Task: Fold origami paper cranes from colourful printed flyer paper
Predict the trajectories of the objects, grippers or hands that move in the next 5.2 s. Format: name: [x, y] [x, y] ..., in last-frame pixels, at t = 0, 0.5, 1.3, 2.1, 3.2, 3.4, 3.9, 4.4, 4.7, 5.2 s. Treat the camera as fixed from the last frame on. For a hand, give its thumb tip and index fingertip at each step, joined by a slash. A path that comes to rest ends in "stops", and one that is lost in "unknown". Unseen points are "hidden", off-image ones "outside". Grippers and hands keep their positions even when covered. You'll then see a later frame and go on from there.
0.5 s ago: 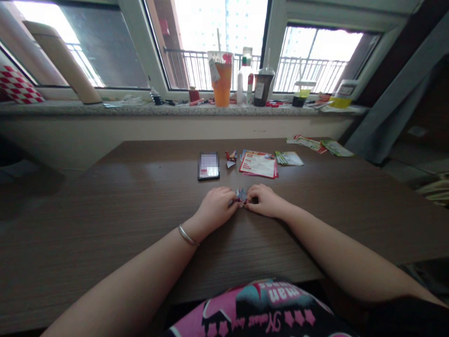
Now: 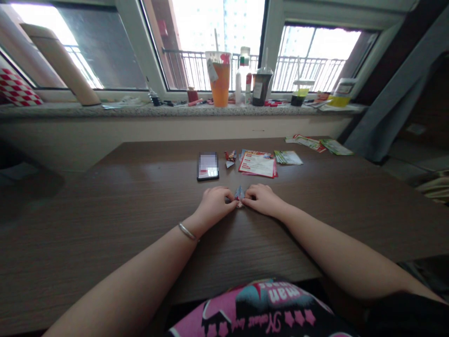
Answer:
partly folded flyer-paper crane: [240, 197] [239, 197] [236, 198] [237, 199] [236, 202] [237, 204] stops
right hand: [241, 201]/[249, 205] [242, 200]/[248, 203] [241, 201]/[241, 199] [240, 206]/[243, 203] [242, 208]/[242, 206] [242, 203]/[242, 206] [243, 202]/[241, 205] [242, 207]/[242, 204] [243, 207]/[244, 206] [241, 207]/[242, 208]

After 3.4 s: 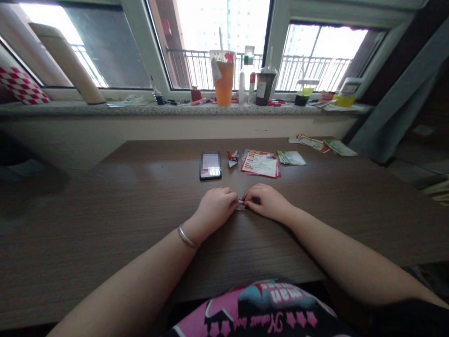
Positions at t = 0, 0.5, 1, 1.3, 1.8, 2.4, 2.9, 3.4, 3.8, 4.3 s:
left hand: [236, 203]/[235, 205] [239, 204]/[238, 203] [236, 206]/[236, 206] [240, 207]/[236, 208] [239, 206]/[238, 208] [244, 210]/[244, 203] [243, 204]/[243, 205] [241, 201]/[241, 204] [242, 205]/[245, 205] [239, 206]/[243, 205]

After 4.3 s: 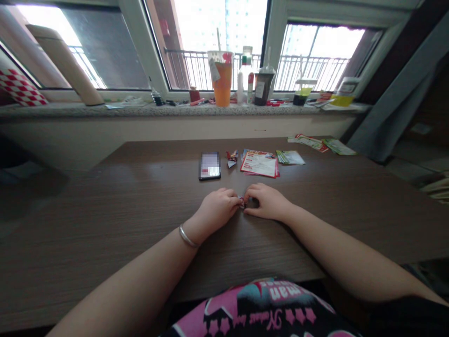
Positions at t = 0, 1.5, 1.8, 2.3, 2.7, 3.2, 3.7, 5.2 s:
partly folded flyer-paper crane: [243, 203] [239, 198] [239, 200] [239, 197] [241, 188] [240, 191] [239, 193] [240, 197]
left hand: [238, 205]/[242, 204] [240, 199]/[237, 177] [242, 198]/[236, 183] [239, 189]/[237, 185] [243, 198]/[239, 200] [242, 197]/[241, 203] [242, 195]/[241, 194] [240, 199]/[242, 195]
right hand: [245, 211]/[245, 204] [242, 202]/[247, 204] [242, 204]/[249, 206] [243, 201]/[249, 204] [242, 197]/[248, 199] [242, 200]/[250, 203] [247, 198]/[250, 200] [249, 198]/[250, 198]

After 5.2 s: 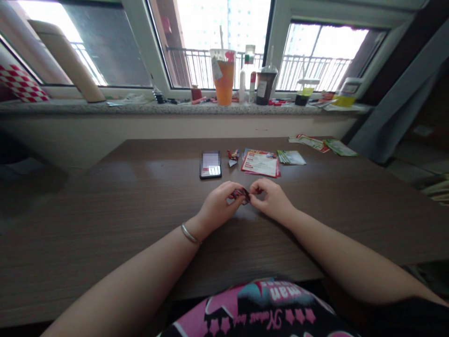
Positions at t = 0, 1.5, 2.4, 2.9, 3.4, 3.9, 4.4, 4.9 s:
partly folded flyer-paper crane: [241, 196] [245, 197] [243, 194] [245, 197] [245, 206] [244, 204] stops
left hand: [242, 197]/[244, 193] [245, 194]/[244, 181] [250, 204]/[248, 199] [250, 205]/[247, 205] [249, 214]/[248, 214] [247, 210]/[246, 211] [247, 207]/[243, 209] [248, 205]/[245, 207]
right hand: [251, 197]/[252, 197] [247, 195]/[249, 193] [245, 194]/[247, 188] [247, 193]/[246, 186] [249, 202]/[250, 195] [248, 200]/[250, 196] [249, 201]/[252, 197] [248, 200]/[249, 197]

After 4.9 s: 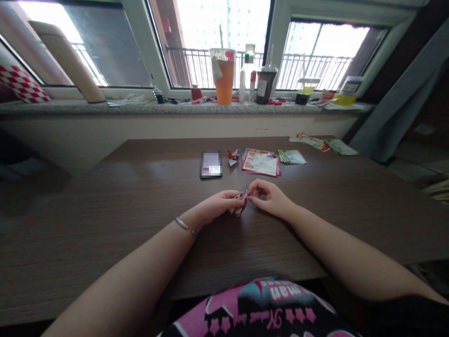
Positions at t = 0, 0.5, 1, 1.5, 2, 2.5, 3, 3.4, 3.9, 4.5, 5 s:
left hand: [248, 204]/[245, 206] [252, 200]/[246, 204] [252, 200]/[246, 203] [252, 196]/[245, 201] [249, 193]/[245, 197] [248, 193]/[244, 198] [249, 193]/[245, 196] [251, 194]/[245, 200] [254, 198]/[248, 204] stops

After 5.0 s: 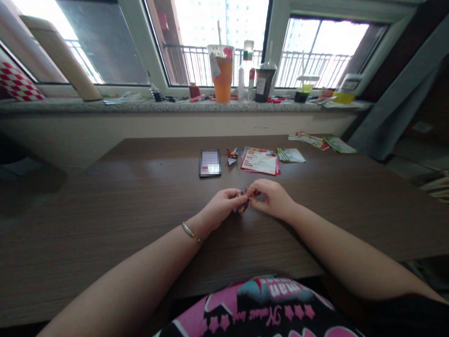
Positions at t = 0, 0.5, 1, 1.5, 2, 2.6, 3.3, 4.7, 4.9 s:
partly folded flyer-paper crane: [243, 199] [242, 198] [240, 195] [240, 196] [238, 194] [237, 195] [243, 187] [245, 189] [246, 191]
left hand: [253, 198]/[245, 205] [252, 194]/[247, 200] [249, 192]/[246, 197] [248, 192]/[245, 197] [246, 189]/[242, 197] [246, 190]/[241, 198] [247, 191]/[243, 185] [247, 191]/[244, 190] [248, 192]/[244, 191]
right hand: [251, 198]/[250, 200] [250, 194]/[249, 197] [249, 196]/[249, 197] [249, 195]/[248, 197] [248, 196]/[247, 199] [243, 195]/[246, 198] [247, 186]/[251, 189] [244, 193]/[245, 188] [248, 186]/[248, 187]

